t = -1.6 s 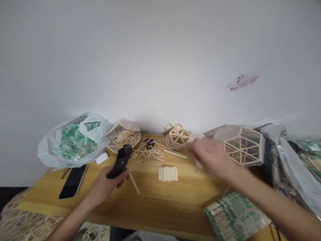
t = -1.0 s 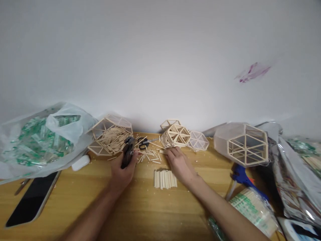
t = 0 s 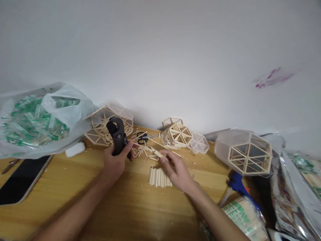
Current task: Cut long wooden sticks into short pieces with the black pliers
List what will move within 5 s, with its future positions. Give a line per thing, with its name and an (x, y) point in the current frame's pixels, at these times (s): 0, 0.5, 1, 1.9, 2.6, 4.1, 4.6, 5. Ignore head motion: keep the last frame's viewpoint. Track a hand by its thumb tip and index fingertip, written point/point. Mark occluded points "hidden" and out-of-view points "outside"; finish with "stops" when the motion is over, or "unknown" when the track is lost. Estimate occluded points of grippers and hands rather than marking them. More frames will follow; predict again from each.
black pliers: (119, 137) (124, 138) (137, 145) (140, 149) (142, 148) (149, 156) (140, 147) (143, 150)
flat wooden measuring stick: (160, 155) (160, 156) (159, 160) (162, 160) (164, 152) (166, 156) (167, 153) (164, 153)
short thin wooden stick: (143, 147) (146, 150) (150, 157) (155, 158) (160, 148) (162, 152) (155, 145) (157, 145)
left hand: (135, 142)/(135, 144) (135, 145)/(136, 148) (144, 153)/(137, 162) (144, 155)/(140, 160) (142, 152)/(142, 141) (148, 161)/(152, 149) (143, 152)/(139, 150) (143, 154)/(137, 161)
right hand: (162, 158)/(157, 155) (161, 159)/(156, 155) (160, 162)/(155, 159) (160, 162)/(157, 161) (165, 155)/(160, 153) (164, 158)/(157, 157) (167, 155)/(162, 152) (168, 156)/(164, 152)

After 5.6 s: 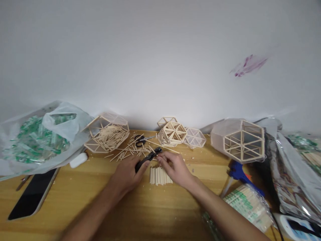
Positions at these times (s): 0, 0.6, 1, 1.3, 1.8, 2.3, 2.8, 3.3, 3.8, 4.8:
black pliers: (147, 159) (149, 160) (149, 157) (151, 165) (154, 170) (154, 171) (149, 161) (147, 159) (148, 159) (149, 161)
short thin wooden stick: (155, 152) (158, 153) (156, 152) (159, 159) (159, 159) (160, 158) (161, 158) (157, 154) (157, 155) (156, 157)
left hand: (147, 161)/(142, 167) (145, 165)/(147, 162) (145, 163)/(147, 156) (148, 168)/(147, 165) (153, 174)/(149, 171) (153, 175)/(150, 171) (147, 165)/(142, 168) (145, 163)/(143, 162) (145, 164)/(145, 159) (145, 165)/(146, 161)
right hand: (158, 157)/(157, 163) (160, 158)/(165, 167) (160, 159)/(160, 163) (167, 153)/(155, 159) (158, 155)/(165, 169) (159, 154)/(165, 170) (167, 148)/(161, 153) (158, 157)/(160, 163) (157, 159)/(160, 163) (158, 162)/(160, 169)

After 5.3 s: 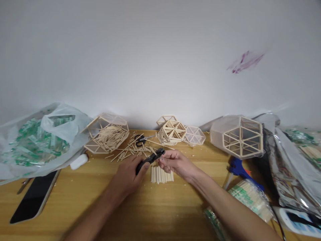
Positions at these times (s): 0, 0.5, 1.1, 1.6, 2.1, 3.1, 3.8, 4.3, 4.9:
black pliers: (149, 159) (150, 158) (145, 153) (142, 149) (143, 150) (146, 152) stops
short thin wooden stick: (156, 153) (157, 154) (159, 156) (162, 163) (166, 167) (167, 166) (172, 165) (176, 163) (172, 169)
left hand: (147, 162)/(145, 166) (148, 160)/(143, 169) (142, 156)/(137, 166) (140, 153)/(135, 165) (141, 154)/(136, 166) (143, 155)/(137, 167) stops
right hand: (159, 159)/(159, 163) (158, 157)/(159, 160) (158, 158)/(158, 158) (159, 159)/(161, 159) (165, 168)/(168, 169) (164, 165)/(167, 169) (187, 163)/(183, 163) (179, 169)/(171, 160) (172, 176)/(170, 163)

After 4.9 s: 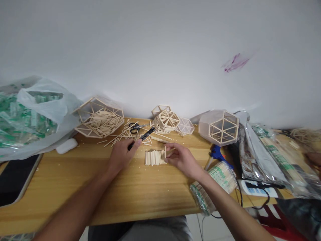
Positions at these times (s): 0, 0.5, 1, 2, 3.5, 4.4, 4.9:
long thin wooden stick: (164, 137) (164, 137) (164, 137) (181, 122) (172, 140) (171, 143) (174, 148)
right hand: (165, 159)/(164, 148) (163, 163)/(158, 149) (170, 141)/(170, 140) (190, 126)/(188, 126) (158, 138)/(157, 147) (157, 137)/(155, 146) (157, 137)/(155, 144)

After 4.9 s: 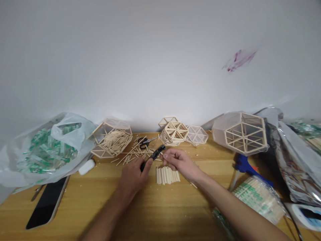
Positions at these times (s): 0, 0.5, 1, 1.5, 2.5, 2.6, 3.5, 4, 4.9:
black pliers: (152, 157) (152, 156) (154, 156) (154, 157) (153, 157) (153, 158) (153, 158) (141, 152) (115, 147)
long thin wooden stick: (178, 169) (180, 169) (181, 170) (181, 172) (182, 172) (182, 172) (172, 162) (150, 175) (143, 151)
left hand: (149, 160)/(145, 169) (148, 160)/(146, 161) (150, 161)/(145, 160) (150, 161)/(146, 162) (150, 161)/(147, 159) (150, 162)/(146, 161) (149, 161)/(146, 166) (148, 160)/(148, 162) (123, 154)/(129, 150)
right hand: (162, 154)/(163, 161) (164, 152)/(163, 158) (164, 153)/(164, 159) (164, 154)/(165, 161) (164, 153)/(166, 163) (164, 153)/(165, 162) (163, 156)/(163, 159) (169, 148)/(172, 150) (168, 148)/(172, 152)

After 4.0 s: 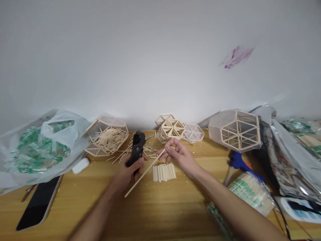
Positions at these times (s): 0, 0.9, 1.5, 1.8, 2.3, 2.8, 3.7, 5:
black pliers: (137, 150) (110, 145) (103, 145) (104, 146) (104, 146) (117, 146) (148, 155) (138, 150)
long thin wooden stick: (145, 173) (139, 148) (129, 144) (128, 147) (130, 150) (147, 132) (141, 141) (131, 134)
left hand: (143, 158)/(144, 160) (118, 151)/(124, 148) (103, 154)/(118, 144) (99, 152)/(113, 148) (102, 150)/(114, 149) (121, 151)/(133, 150) (147, 161)/(149, 145) (141, 155)/(136, 158)
right hand: (165, 145)/(168, 148) (164, 145)/(168, 149) (166, 152)/(162, 151) (164, 150)/(159, 148) (163, 153)/(158, 151) (164, 149)/(162, 145) (161, 153)/(154, 149) (166, 151)/(162, 150)

